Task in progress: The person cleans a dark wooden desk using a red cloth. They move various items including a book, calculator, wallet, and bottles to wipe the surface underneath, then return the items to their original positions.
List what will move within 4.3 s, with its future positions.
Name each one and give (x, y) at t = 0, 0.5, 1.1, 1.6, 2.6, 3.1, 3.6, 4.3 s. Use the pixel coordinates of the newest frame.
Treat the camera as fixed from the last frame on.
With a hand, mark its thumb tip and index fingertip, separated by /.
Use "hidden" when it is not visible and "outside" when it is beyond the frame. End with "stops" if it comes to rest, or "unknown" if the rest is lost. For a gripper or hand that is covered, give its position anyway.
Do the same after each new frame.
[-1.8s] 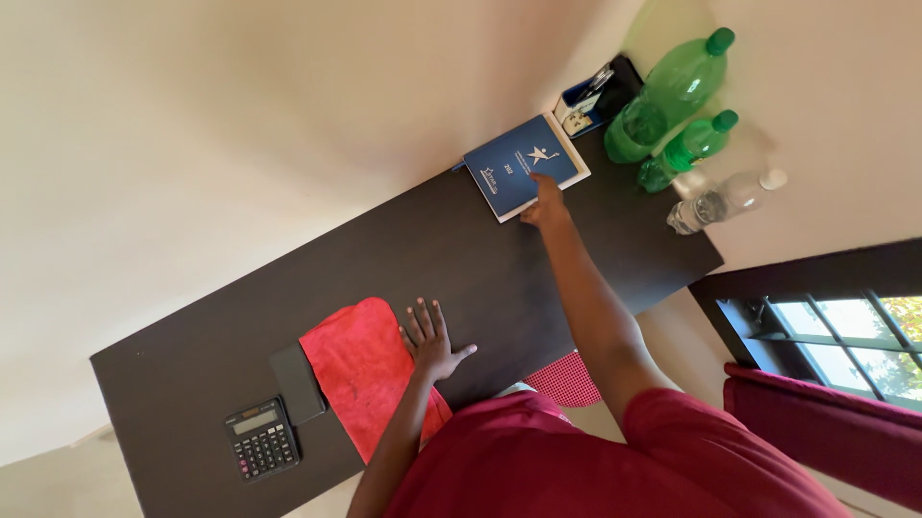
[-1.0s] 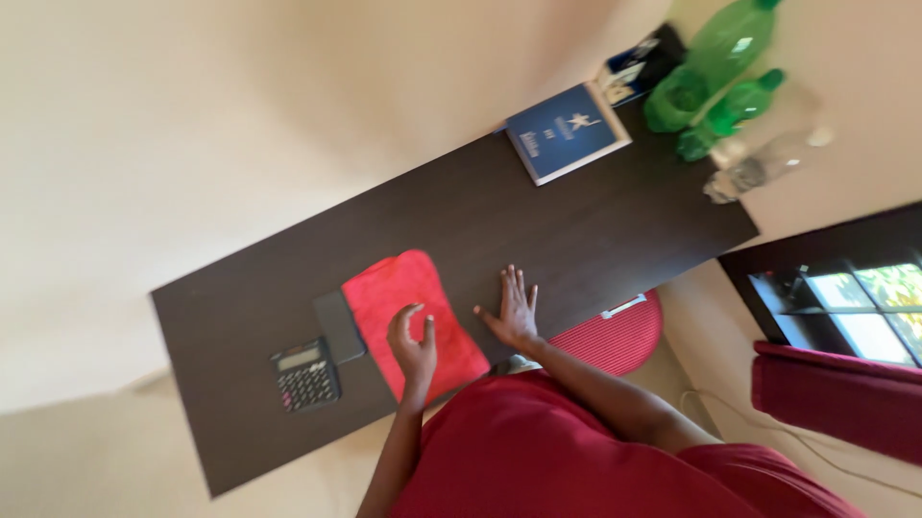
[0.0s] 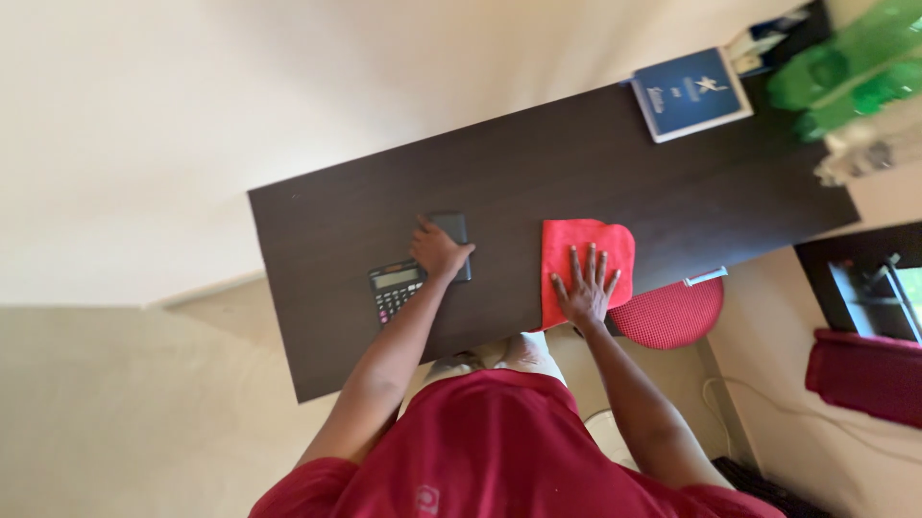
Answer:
red cloth: (583, 262) (579, 248) (502, 242) (317, 278) (253, 394) (333, 418) (456, 345) (513, 322)
flat dark gray wallet: (451, 242) (431, 315) (361, 440) (252, 489) (167, 517) (231, 471) (311, 356) (345, 358)
black calculator: (398, 294) (398, 294) (398, 294) (398, 294) (398, 294) (398, 294) (398, 294) (262, 433)
left hand: (471, 246)/(420, 219) (443, 300)/(429, 289) (367, 410)/(378, 402) (281, 452)/(294, 436) (207, 481)/(228, 459) (263, 434)/(256, 429) (345, 339)/(301, 338) (393, 350)/(328, 331)
right hand: (551, 275)/(574, 245) (549, 214)/(578, 181) (480, 195)/(508, 164) (289, 283)/(278, 250) (225, 405)/(221, 365) (328, 456)/(298, 432) (452, 370)/(440, 334) (491, 318)/(512, 276)

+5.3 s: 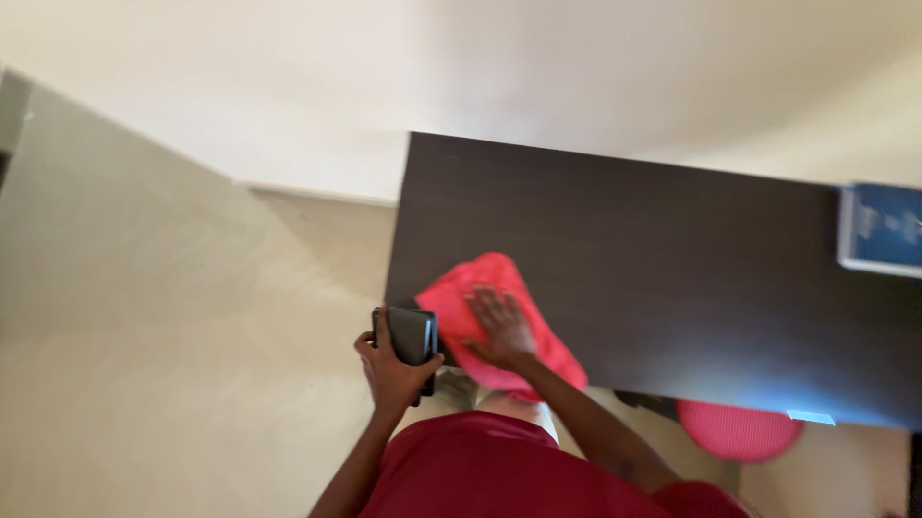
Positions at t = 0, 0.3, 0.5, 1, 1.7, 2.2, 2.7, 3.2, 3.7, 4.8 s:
red cloth: (493, 325) (647, 303) (593, 313) (761, 352) (857, 347) (779, 310) (849, 328) (874, 363) (750, 321) (603, 285)
flat dark gray wallet: (409, 341) (471, 318) (530, 312) (541, 313) (590, 307) (593, 303) (601, 314) (576, 319) (550, 323) (422, 335)
black calculator: (432, 353) (490, 333) (544, 334) (548, 336) (595, 329) (601, 326) (608, 334) (585, 339) (563, 344) (441, 348)
left hand: (437, 359)/(377, 305) (493, 344)/(454, 276) (550, 344)/(525, 269) (554, 348)/(540, 270) (602, 341)/(584, 261) (613, 336)/(585, 259) (615, 348)/(596, 266) (592, 351)/(567, 273) (569, 353)/(541, 276) (451, 359)/(404, 292)
right hand: (461, 341)/(470, 294) (620, 265)/(670, 243) (566, 305)/(600, 270) (757, 318)/(819, 331) (858, 301)/outside (754, 286)/(825, 270) (856, 283)/outside (858, 321)/outside (746, 288)/(809, 304) (591, 243)/(646, 239)

